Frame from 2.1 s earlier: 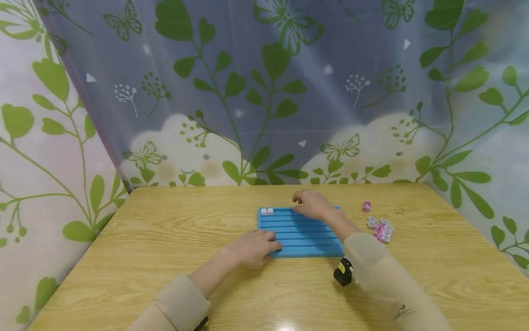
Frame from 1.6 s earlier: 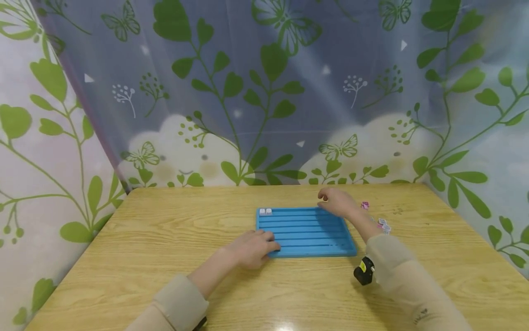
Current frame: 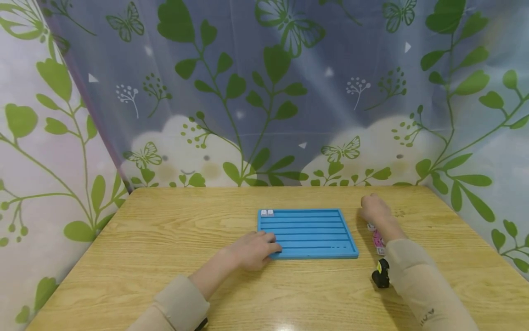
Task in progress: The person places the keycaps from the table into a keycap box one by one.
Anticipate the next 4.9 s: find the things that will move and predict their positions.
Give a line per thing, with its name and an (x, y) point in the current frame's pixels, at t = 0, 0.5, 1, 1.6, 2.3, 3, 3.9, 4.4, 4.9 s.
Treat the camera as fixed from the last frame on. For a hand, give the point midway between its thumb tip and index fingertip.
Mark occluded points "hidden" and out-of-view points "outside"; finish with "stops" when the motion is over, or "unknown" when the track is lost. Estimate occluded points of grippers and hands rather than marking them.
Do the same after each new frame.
pink keycap: hidden hidden hidden (350, 206) (344, 206) (340, 207) (326, 206) (320, 206) (309, 206)
right hand: (359, 209) (359, 207) (355, 205) (345, 204) (337, 205) (333, 205) (321, 205) (315, 205) (305, 204)

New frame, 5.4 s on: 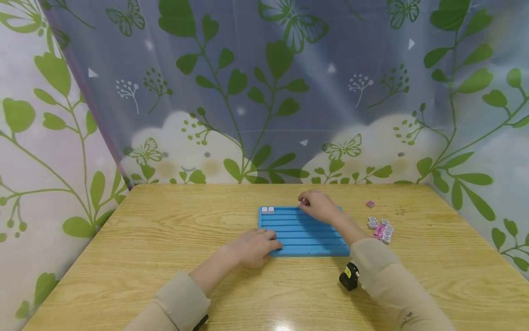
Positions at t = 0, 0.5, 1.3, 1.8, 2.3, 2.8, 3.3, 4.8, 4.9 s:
pink keycap: (303, 202) (300, 204) (295, 206) (288, 207) (287, 210) (286, 209) (286, 210) (278, 209) (277, 209)
right hand: (298, 201) (294, 202) (290, 206) (285, 207) (284, 208) (283, 207) (283, 207) (276, 207) (275, 207)

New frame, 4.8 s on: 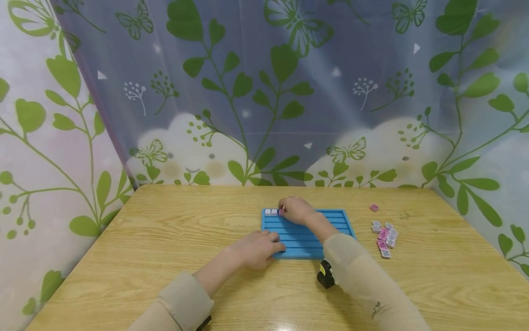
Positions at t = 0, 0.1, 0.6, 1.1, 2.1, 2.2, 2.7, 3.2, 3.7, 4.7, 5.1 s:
white keycap: (376, 223) (376, 223) (376, 223) (376, 223) hidden hidden hidden hidden hidden (364, 213) (356, 214)
right hand: (279, 209) (279, 209) (279, 208) (287, 208) (335, 204) (343, 205) (362, 217) (364, 219) (364, 215) (358, 210) (350, 211)

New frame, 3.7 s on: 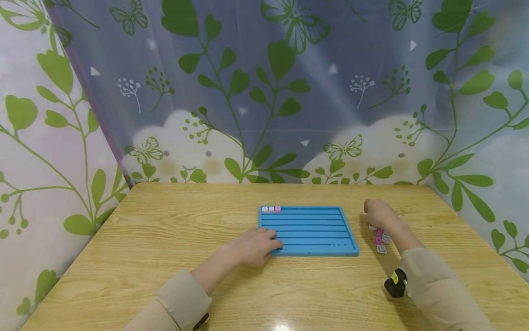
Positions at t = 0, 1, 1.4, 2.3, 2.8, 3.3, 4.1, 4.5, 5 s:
white keycap: hidden (361, 210) (353, 211) (337, 208) (329, 209) (312, 208) (303, 206) (300, 207) (294, 208)
right hand: (361, 212) (355, 207) (347, 208) (331, 207) (323, 207) (309, 207) (299, 206) (298, 204) (291, 207)

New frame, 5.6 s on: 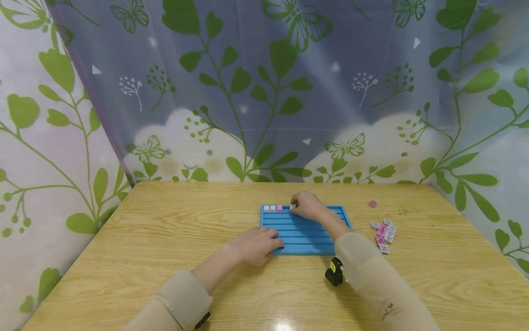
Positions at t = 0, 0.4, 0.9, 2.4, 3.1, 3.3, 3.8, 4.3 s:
right hand: (289, 206) (289, 206) (288, 206) (284, 206) (303, 201) (312, 203) (337, 206) (360, 215)

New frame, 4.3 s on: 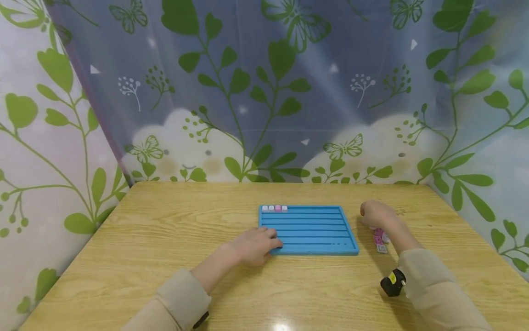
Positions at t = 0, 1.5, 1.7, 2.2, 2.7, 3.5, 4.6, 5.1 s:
white keycap: hidden hidden (363, 213) (358, 211) (353, 210) (345, 209) (327, 209) (309, 209)
right hand: (357, 215) (359, 215) (358, 211) (350, 209) (345, 208) (338, 208) (321, 207) (306, 207)

